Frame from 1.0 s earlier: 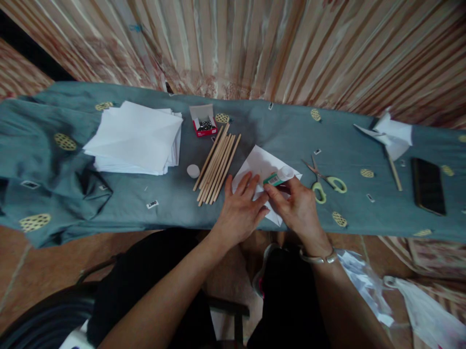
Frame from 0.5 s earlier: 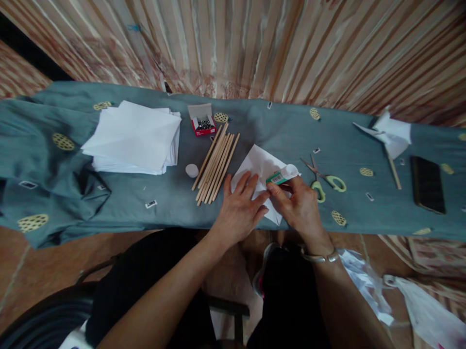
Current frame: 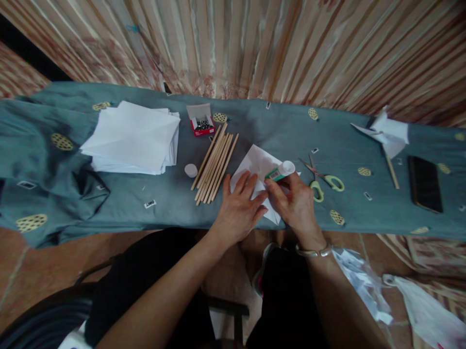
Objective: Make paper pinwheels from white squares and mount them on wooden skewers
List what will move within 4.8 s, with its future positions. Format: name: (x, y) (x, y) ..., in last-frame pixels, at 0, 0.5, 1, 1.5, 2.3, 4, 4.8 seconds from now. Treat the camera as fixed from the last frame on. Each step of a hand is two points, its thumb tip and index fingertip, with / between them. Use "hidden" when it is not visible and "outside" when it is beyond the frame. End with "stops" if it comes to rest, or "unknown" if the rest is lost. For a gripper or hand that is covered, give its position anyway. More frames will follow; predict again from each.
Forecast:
green and white glue stick: (280, 173) (277, 172) (302, 167) (302, 172) (277, 190) hidden (180, 169)
white glue cap: (191, 171) (191, 171) (191, 171) (189, 169) (241, 189) hidden (165, 182)
left hand: (266, 210)/(268, 194) (266, 210)/(267, 195) (260, 202)/(264, 181) (192, 176)/(193, 164) (242, 192)/(244, 183) unknown
right hand: (267, 181)/(273, 178) (265, 180)/(271, 177) (301, 166)/(301, 169) (309, 169)/(299, 172) (285, 194)/(281, 188) (287, 210)/(276, 192) (279, 228)/(270, 205)

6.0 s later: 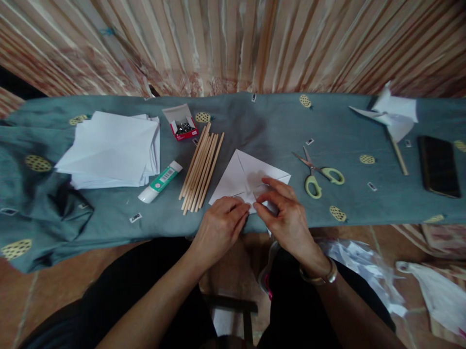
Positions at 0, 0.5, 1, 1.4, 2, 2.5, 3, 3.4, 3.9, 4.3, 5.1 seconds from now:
white paper square pinwheel: (249, 184) (251, 183) (250, 182) (249, 181) (248, 184) (257, 197) (269, 226) (270, 237) (258, 222) (249, 214) (252, 212)
left hand: (247, 214)/(252, 207) (247, 213)/(252, 206) (247, 214)/(251, 207) (247, 213)/(250, 206) (248, 214)/(251, 207) (245, 215)/(250, 207) (245, 225)/(252, 210) (255, 235)/(260, 229) (251, 232)/(260, 217) (252, 235)/(260, 225) (254, 236)/(259, 227)
right hand: (257, 202)/(256, 204) (257, 201)/(257, 202) (257, 201)/(254, 202) (257, 203)/(249, 197) (259, 206)/(242, 191) (281, 178)/(277, 160) (288, 208)/(287, 193) (291, 222)/(279, 210) (266, 213)/(262, 205) (263, 216)/(257, 209) (263, 220)/(253, 212)

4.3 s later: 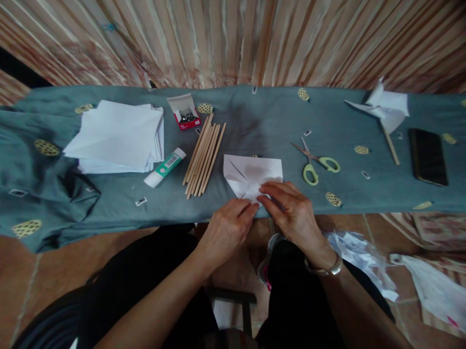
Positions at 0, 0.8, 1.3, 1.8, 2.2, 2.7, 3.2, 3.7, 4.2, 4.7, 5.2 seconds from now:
white paper square pinwheel: (252, 178) (253, 179) (252, 179) (252, 180) (252, 180) (254, 181) (253, 180) (251, 178) (264, 180) (263, 177) (260, 174)
left hand: (252, 217)/(260, 208) (254, 218)/(259, 210) (254, 218)/(258, 210) (253, 219)/(258, 213) (253, 218)/(257, 214) (251, 218)/(259, 212) (234, 203)/(244, 196) (258, 220)/(265, 208) (251, 206)/(256, 203) (260, 209)/(263, 204) (257, 207)/(259, 204)
right hand: (263, 198)/(257, 193) (263, 202)/(253, 196) (262, 202)/(252, 195) (260, 201)/(250, 193) (257, 202)/(243, 189) (281, 177)/(271, 158) (288, 176)/(282, 167) (275, 179)/(276, 162) (296, 196)/(297, 183) (281, 207)/(269, 197) (275, 196)/(271, 191)

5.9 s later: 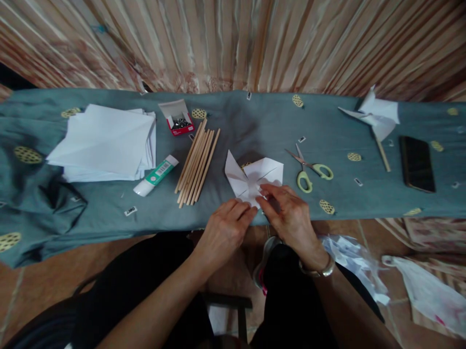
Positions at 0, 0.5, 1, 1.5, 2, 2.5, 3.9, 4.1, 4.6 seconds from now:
white paper square pinwheel: (253, 181) (252, 181) (252, 181) (252, 181) (252, 181) (253, 182) (261, 193) stops
left hand: (251, 219)/(258, 210) (250, 219)/(257, 210) (250, 218)/(257, 210) (250, 218)/(257, 210) (250, 219)/(257, 212) (248, 217)/(256, 209) (259, 225)/(262, 218) (252, 220)/(253, 217) (260, 222)/(260, 216)
right hand: (261, 198)/(258, 188) (260, 198)/(255, 187) (258, 198)/(251, 194) (259, 199)/(246, 191) (260, 200)/(246, 191) (271, 198)/(256, 179) (287, 207)/(291, 190) (288, 216)/(292, 195) (296, 217)/(279, 202)

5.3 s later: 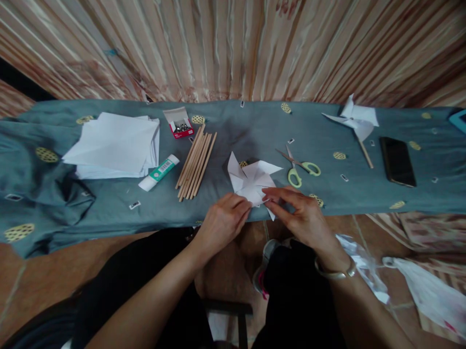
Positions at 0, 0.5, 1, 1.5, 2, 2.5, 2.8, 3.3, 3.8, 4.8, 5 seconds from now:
left hand: (250, 212)/(252, 208) (248, 212)/(253, 202) (246, 210)/(251, 207) (246, 212)/(251, 207) (246, 212)/(252, 209) (246, 212)/(251, 210) (247, 212)/(251, 209) (241, 205)/(244, 200) (216, 192)/(223, 184) (213, 177)/(219, 168) (215, 179)/(221, 169)
right hand: (268, 203)/(262, 192) (259, 195)/(253, 180) (256, 193)/(250, 178) (256, 194)/(252, 181) (255, 197)/(251, 191) (255, 196)/(250, 189) (256, 196)/(249, 188) (255, 198)/(246, 188) (255, 198)/(245, 188) (264, 197)/(251, 181) (260, 197)/(251, 183)

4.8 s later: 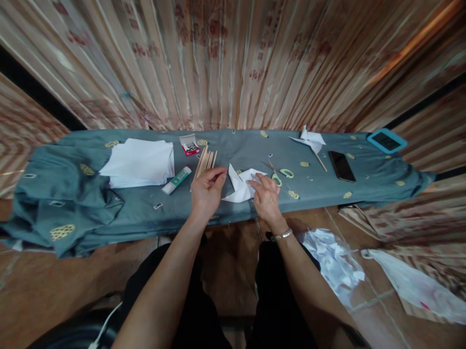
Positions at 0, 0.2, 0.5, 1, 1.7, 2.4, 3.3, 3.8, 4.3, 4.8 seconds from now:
left hand: (225, 175)/(228, 170) (227, 176)/(229, 170) (227, 176)/(230, 171) (228, 177)/(230, 172) (228, 178)/(231, 174) (229, 177)/(231, 172) (228, 180)/(227, 174) (228, 180)/(220, 170) (220, 175)/(217, 174) (249, 196)/(246, 190)
right hand: (258, 192)/(247, 183) (255, 193)/(247, 185) (249, 192)/(244, 187) (250, 193)/(243, 188) (249, 192)/(242, 188) (255, 191)/(245, 186) (255, 184)/(264, 171) (256, 188)/(262, 174) (265, 180)/(268, 174) (266, 184)/(264, 173)

